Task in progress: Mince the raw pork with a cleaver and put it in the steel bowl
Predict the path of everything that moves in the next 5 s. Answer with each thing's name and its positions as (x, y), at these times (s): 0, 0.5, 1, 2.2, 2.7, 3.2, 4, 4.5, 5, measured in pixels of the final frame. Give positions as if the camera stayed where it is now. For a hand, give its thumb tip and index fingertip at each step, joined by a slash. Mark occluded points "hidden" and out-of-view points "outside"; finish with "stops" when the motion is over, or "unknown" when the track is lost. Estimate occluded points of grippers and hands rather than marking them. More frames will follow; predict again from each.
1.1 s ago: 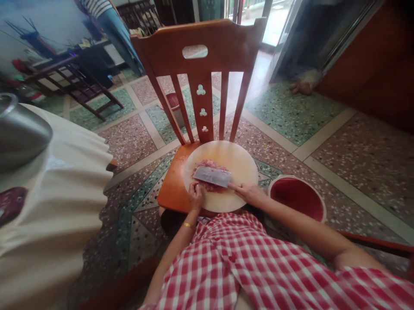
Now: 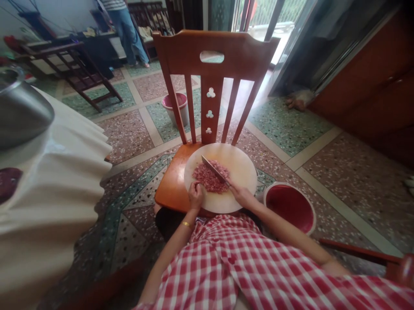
steel cleaver with black handle: (217, 172) (222, 166) (224, 154) (218, 164) (217, 155) (219, 156) (216, 165) (214, 162) (209, 158)
left hand: (197, 185)/(200, 183) (198, 185)/(200, 183) (198, 185)/(200, 183) (198, 185)/(200, 183) (198, 185)/(200, 183) (181, 177)/(183, 174) (197, 171)/(200, 168) (195, 186)/(196, 184) (196, 186)/(198, 186)
right hand: (230, 188)/(225, 178) (237, 182)/(232, 173) (239, 177)/(236, 166) (235, 183)/(230, 173) (237, 184)/(232, 172) (236, 186)/(232, 174) (238, 188)/(233, 178) (232, 186)/(228, 174) (229, 187)/(224, 173)

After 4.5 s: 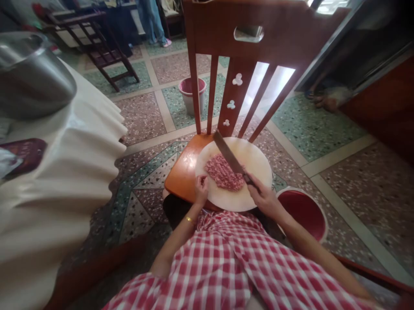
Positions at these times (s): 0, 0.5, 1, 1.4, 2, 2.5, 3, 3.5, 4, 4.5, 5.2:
steel cleaver with black handle: (231, 158) (226, 153) (223, 152) (235, 152) (237, 167) (241, 166) (246, 160) (250, 162) (250, 174) (234, 173) (233, 150)
right hand: (248, 187)/(245, 173) (244, 186)/(241, 171) (242, 188)/(238, 173) (253, 186)/(251, 171) (250, 185)/(247, 173) (251, 183)/(248, 172) (258, 181)/(254, 171) (263, 188)/(259, 178) (257, 194)/(252, 189) (251, 194)/(246, 184) (250, 184)/(247, 169)

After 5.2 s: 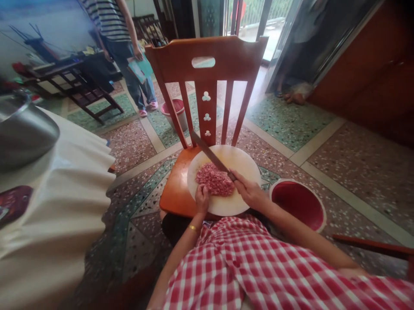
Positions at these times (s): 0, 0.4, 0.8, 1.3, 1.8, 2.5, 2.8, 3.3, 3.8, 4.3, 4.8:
steel cleaver with black handle: (213, 158) (211, 166) (215, 170) (217, 165) (223, 167) (213, 157) (208, 167) (228, 174) (221, 176) (220, 175) (214, 167)
left hand: (204, 188)/(207, 188) (204, 188)/(206, 188) (204, 188)/(206, 188) (204, 188)/(207, 188) (204, 188)/(206, 188) (204, 188)/(206, 188) (201, 191)/(203, 191) (196, 188)/(198, 188) (201, 188)/(202, 187) stops
right hand: (235, 185)/(229, 171) (233, 187)/(227, 176) (233, 188)/(227, 178) (236, 188)/(231, 176) (241, 187)/(237, 182) (227, 161)/(230, 167) (225, 164)/(227, 164) (255, 189)/(251, 183) (238, 193)/(231, 181) stops

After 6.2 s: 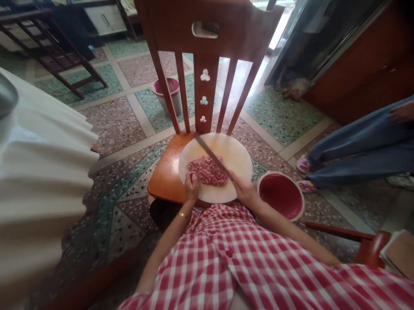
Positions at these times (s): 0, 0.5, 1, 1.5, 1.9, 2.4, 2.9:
steel cleaver with black handle: (213, 156) (220, 164) (220, 162) (220, 156) (218, 160) (206, 148) (224, 158)
right hand: (233, 184)/(227, 172) (236, 179)/(231, 170) (235, 177)/(230, 169) (237, 176)/(232, 165) (235, 176)/(231, 169) (219, 152)/(218, 148) (244, 169)/(241, 164)

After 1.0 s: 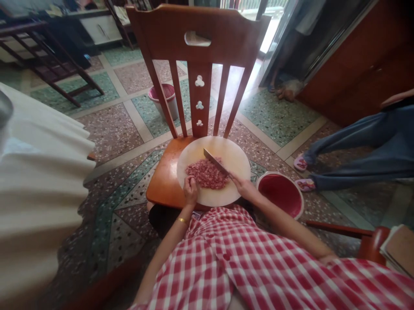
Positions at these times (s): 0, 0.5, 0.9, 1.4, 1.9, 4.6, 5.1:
steel cleaver with black handle: (218, 164) (217, 158) (216, 162) (203, 150) (222, 160) hidden (217, 178)
left hand: (192, 178)/(194, 177) (192, 178)/(194, 177) (192, 178)/(194, 177) (192, 179)/(194, 177) (183, 177)/(186, 177) unknown
right hand: (233, 179)/(228, 170) (235, 177)/(229, 167) (233, 177)/(229, 170) (216, 154)/(215, 150) (242, 169)/(239, 165) unknown

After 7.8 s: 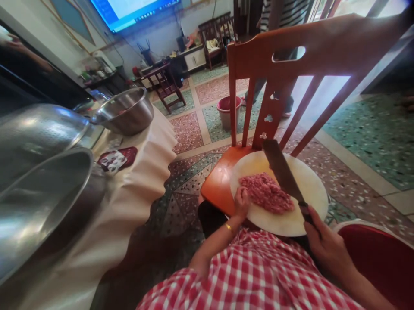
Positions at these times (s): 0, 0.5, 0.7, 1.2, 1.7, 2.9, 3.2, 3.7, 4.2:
steel cleaver with black handle: (285, 175) (267, 186) (271, 183) (272, 172) (277, 175) (281, 175) (285, 180) (312, 210) hidden
right hand: (302, 226)/(298, 209) (295, 223)/(288, 207) (300, 222)/(292, 204) (302, 220)/(295, 202) (302, 218)/(296, 201) (308, 215)/(302, 199) (314, 218)/(307, 204) (330, 254)/(320, 240) unknown

